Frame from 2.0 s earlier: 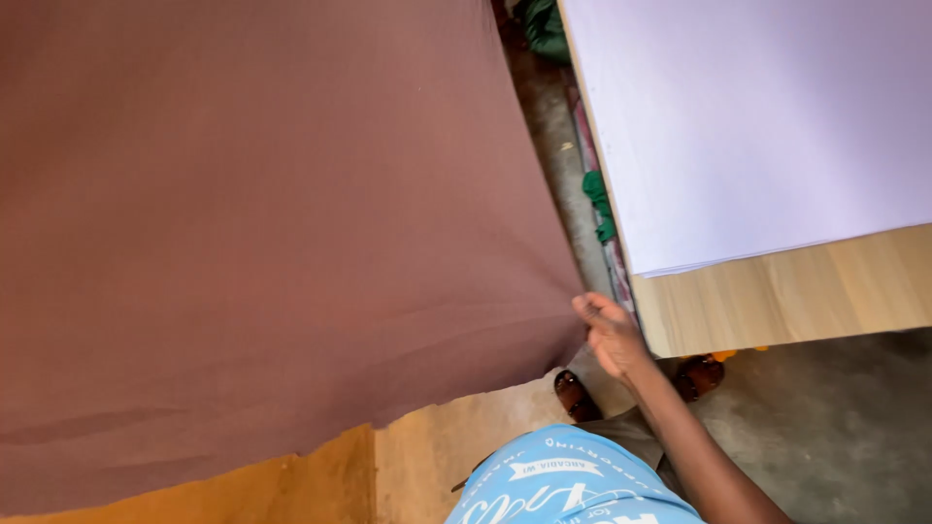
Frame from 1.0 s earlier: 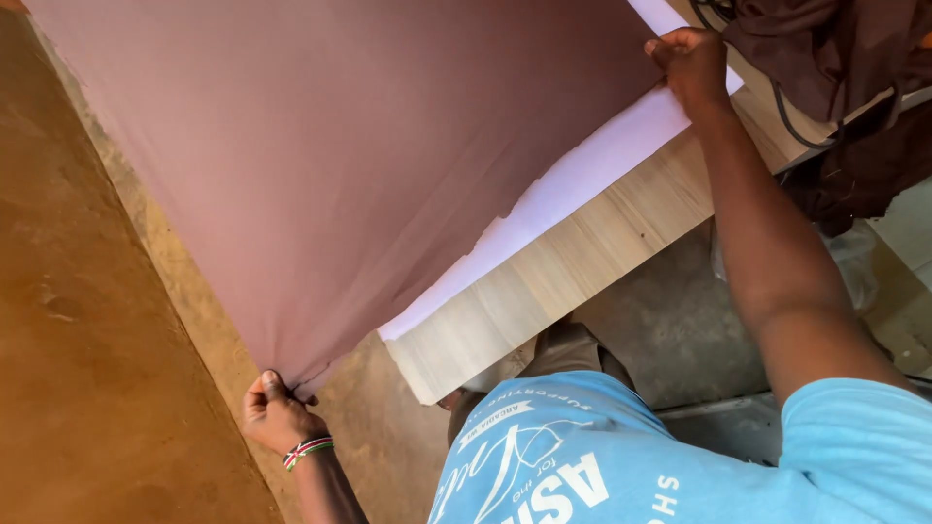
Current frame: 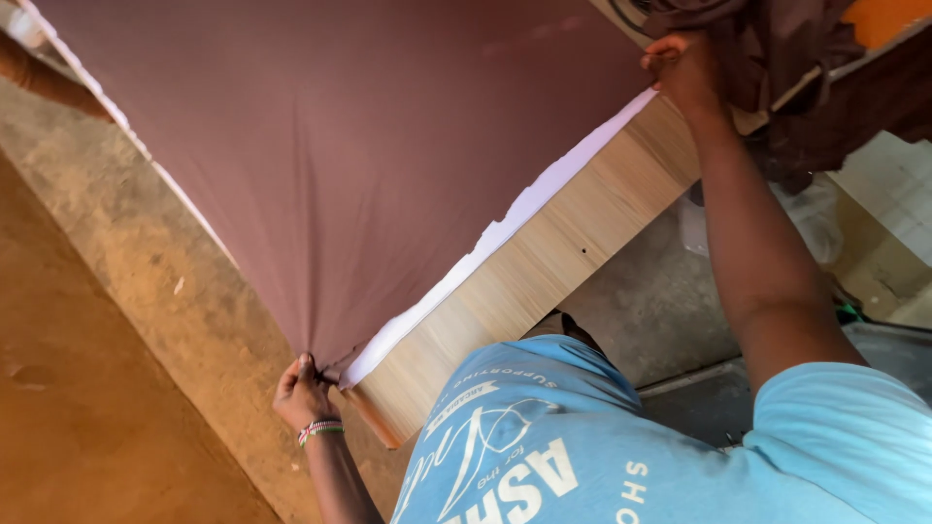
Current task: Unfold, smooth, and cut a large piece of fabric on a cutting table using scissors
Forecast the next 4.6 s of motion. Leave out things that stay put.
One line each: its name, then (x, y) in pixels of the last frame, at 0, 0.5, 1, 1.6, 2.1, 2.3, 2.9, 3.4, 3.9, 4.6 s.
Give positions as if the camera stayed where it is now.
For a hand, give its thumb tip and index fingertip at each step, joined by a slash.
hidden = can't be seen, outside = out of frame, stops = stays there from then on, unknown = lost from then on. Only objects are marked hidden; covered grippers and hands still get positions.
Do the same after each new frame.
large brown fabric sheet: (342, 124) (353, 106) (344, 104) (342, 115) (354, 102) (359, 101) (369, 100) (359, 98) (357, 117) (368, 139)
left hand: (306, 357)/(306, 361) (324, 356)/(320, 362) (324, 356)/(322, 363) (328, 359)/(327, 363) (323, 360)/(323, 364) (323, 360)/(323, 364) (331, 362)/(329, 365) (327, 363)/(324, 368) (335, 368)/(331, 376) (338, 376)/(340, 383)
right hand: (639, 56)/(646, 54) (657, 57)/(663, 58) (653, 59)/(660, 60) (658, 61)/(661, 57) (657, 63)/(662, 63) (656, 66)/(664, 64) (677, 71)/(680, 72) (663, 78)/(670, 77) (666, 78)/(671, 77) (671, 84)/(677, 81)

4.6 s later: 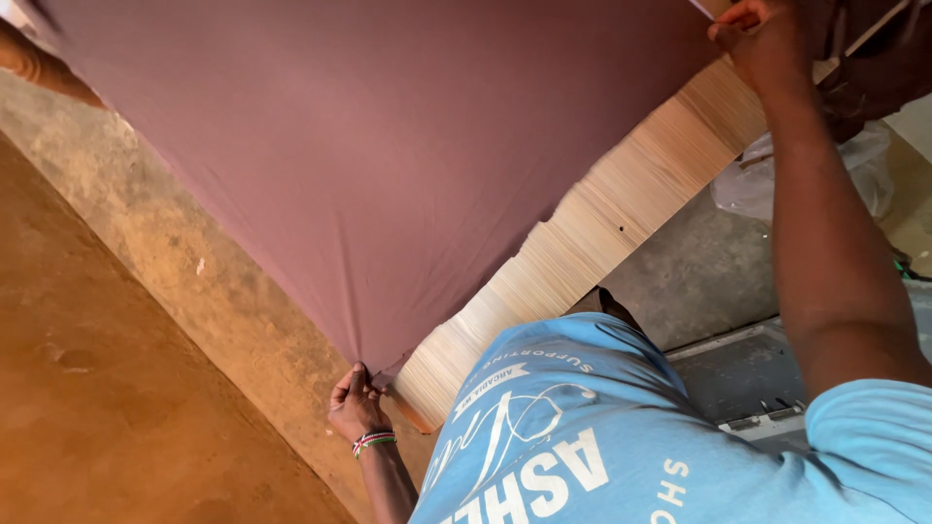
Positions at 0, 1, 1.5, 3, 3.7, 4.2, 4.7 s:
large brown fabric sheet: (371, 116) (383, 132) (364, 100) (333, 52) (377, 121) (403, 157) (374, 212)
left hand: (360, 366)/(361, 372) (368, 373)/(368, 385) (365, 377)/(364, 380) (362, 376)/(367, 375) (371, 375)/(370, 378) (375, 370)/(374, 378) (369, 383)/(369, 383)
right hand: (713, 28)/(720, 25) (720, 35)/(727, 35) (833, 43)/(828, 33) (881, 33)/(879, 25) (852, 10)/outside unknown

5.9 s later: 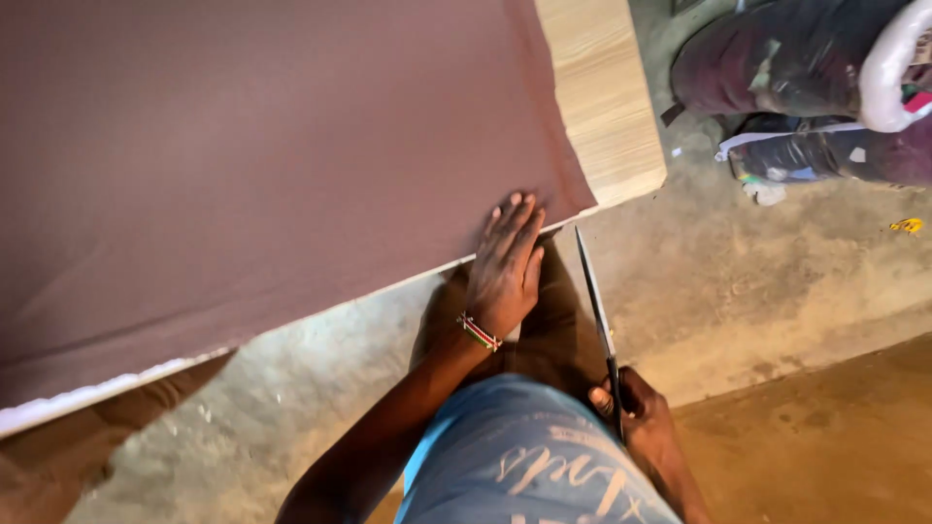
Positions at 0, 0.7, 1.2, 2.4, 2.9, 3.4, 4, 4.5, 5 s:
black-handled scissors: (606, 338) (605, 324) (589, 285) (587, 255) (572, 225) (556, 184) (538, 135) (515, 84) (499, 40)
left hand: (539, 248)/(543, 211) (540, 259)/(545, 220) (534, 254)/(543, 217) (535, 263)/(551, 217) (537, 284)/(546, 223) (531, 302)/(537, 230) (541, 305)/(547, 252) (522, 285)/(513, 275) (555, 292)/(526, 302)
right hand: (593, 391)/(604, 399) (585, 371)/(606, 381) (573, 333)/(597, 349) (569, 297)/(597, 312) (547, 270)/(581, 287) (531, 232)/(562, 256) (514, 188)/(538, 214) (492, 129)/(519, 156) (470, 79)/(505, 129)

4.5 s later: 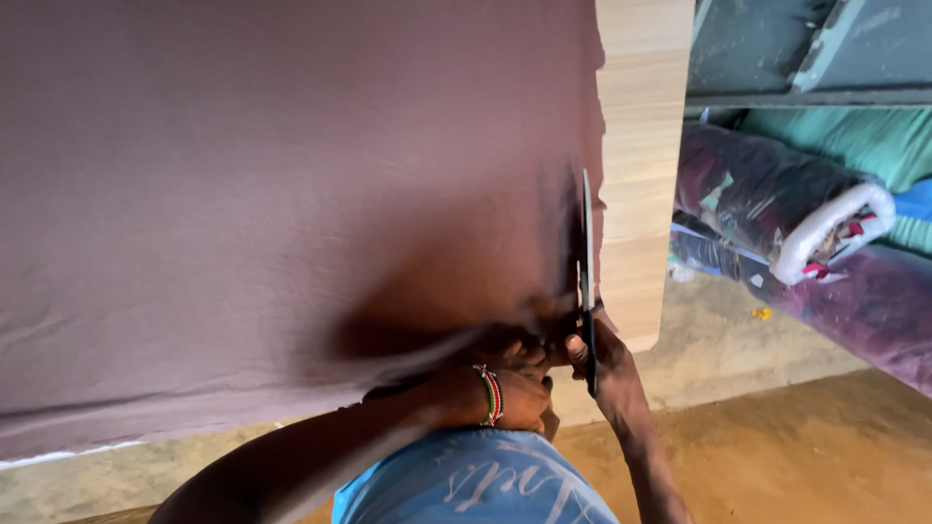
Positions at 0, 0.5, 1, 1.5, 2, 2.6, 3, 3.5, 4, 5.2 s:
black-handled scissors: (588, 284) (573, 236) (564, 189) (556, 145) (525, 79) outside outside outside outside outside
left hand: (538, 431)/(525, 409) (556, 429)/(525, 424) (557, 410)/(532, 404) (525, 358)/(512, 355) (558, 389)/(546, 380) (552, 387)/(542, 376) (581, 408)/(566, 395) (553, 387)/(544, 378) (551, 363)/(576, 362) unknown
right hand: (568, 338)/(571, 338) (558, 285)/(569, 319) (558, 260)/(578, 289) (565, 233)/(582, 267) (556, 180)/(568, 226) (569, 93)/(572, 139) (563, 41)/(576, 93) outside/(589, 37) outside/(594, 3) outside

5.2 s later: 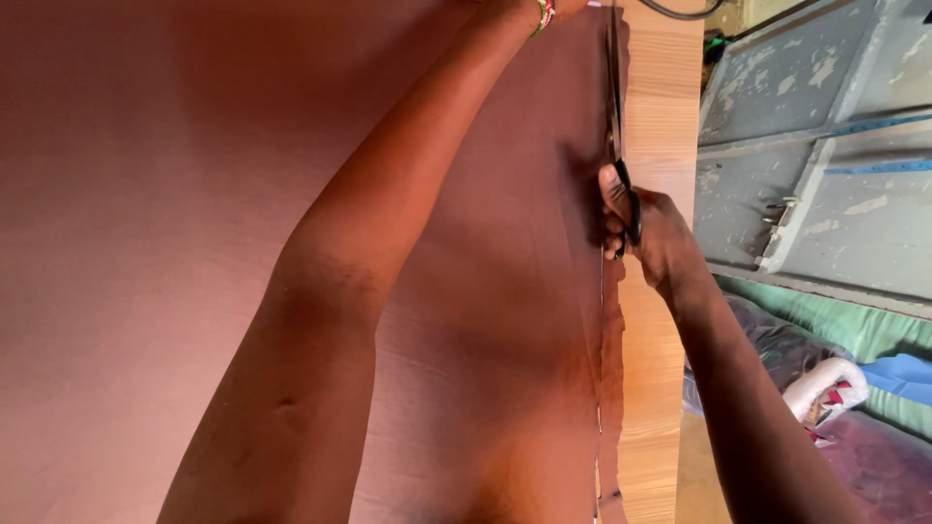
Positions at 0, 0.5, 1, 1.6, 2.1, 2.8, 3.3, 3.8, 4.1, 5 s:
black-handled scissors: (616, 143) (616, 143) (713, 352) (640, 302) outside outside stops
narrow brown fabric strip: (613, 291) (613, 291) (613, 291) (623, 376) (650, 388) (708, 415) (914, 329) (726, 201) hidden hidden
right hand: (601, 165)/(605, 212) (589, 182)/(609, 218) (682, 399)/(666, 384) (650, 356)/(649, 312) outside (701, 373)/(648, 331) outside (733, 155)/(743, 149) (657, 132)/(649, 117) outside

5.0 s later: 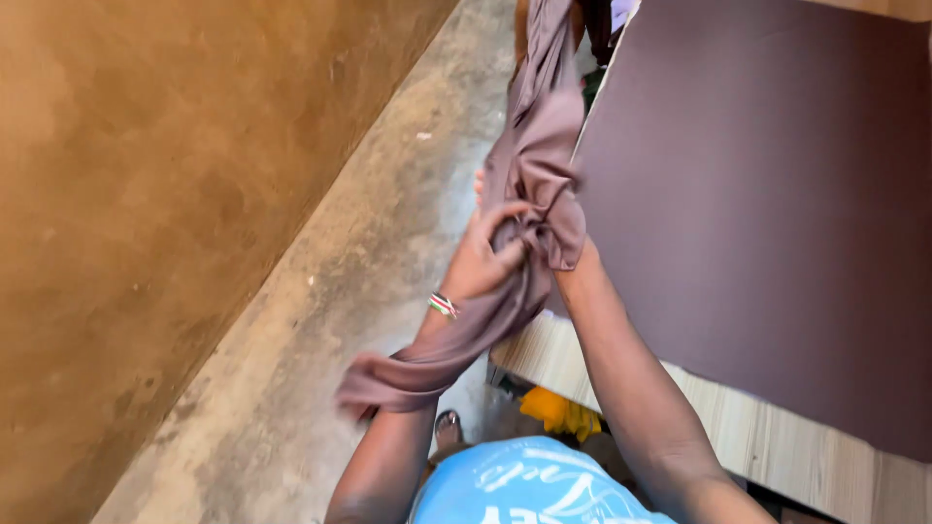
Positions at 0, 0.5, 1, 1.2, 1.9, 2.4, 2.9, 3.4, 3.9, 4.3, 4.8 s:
large brown fabric sheet: (532, 196) (472, 251) (412, 241) (411, 252) (476, 227) (502, 200) (531, 178) (493, 212) (532, 227) (504, 191) (471, 208)
left hand: (518, 244)/(524, 200) (398, 356)/(410, 336) (408, 339)/(420, 317) (378, 305)/(374, 281) (430, 308)/(439, 301) (489, 250)/(490, 261) (484, 339)/(475, 339) (382, 295)/(386, 281) (447, 301)/(449, 290) (487, 309)/(490, 299) (466, 305)/(471, 310)
right hand: (560, 132)/(510, 126) (593, 286)/(599, 273) (438, 277)/(458, 261) (455, 314)/(449, 309) (487, 388)/(486, 372) (473, 413)/(510, 426) (514, 381)/(519, 394) (653, 290)/(652, 296) (619, 341)/(627, 330) (498, 334)/(496, 337) (479, 330)/(483, 326)

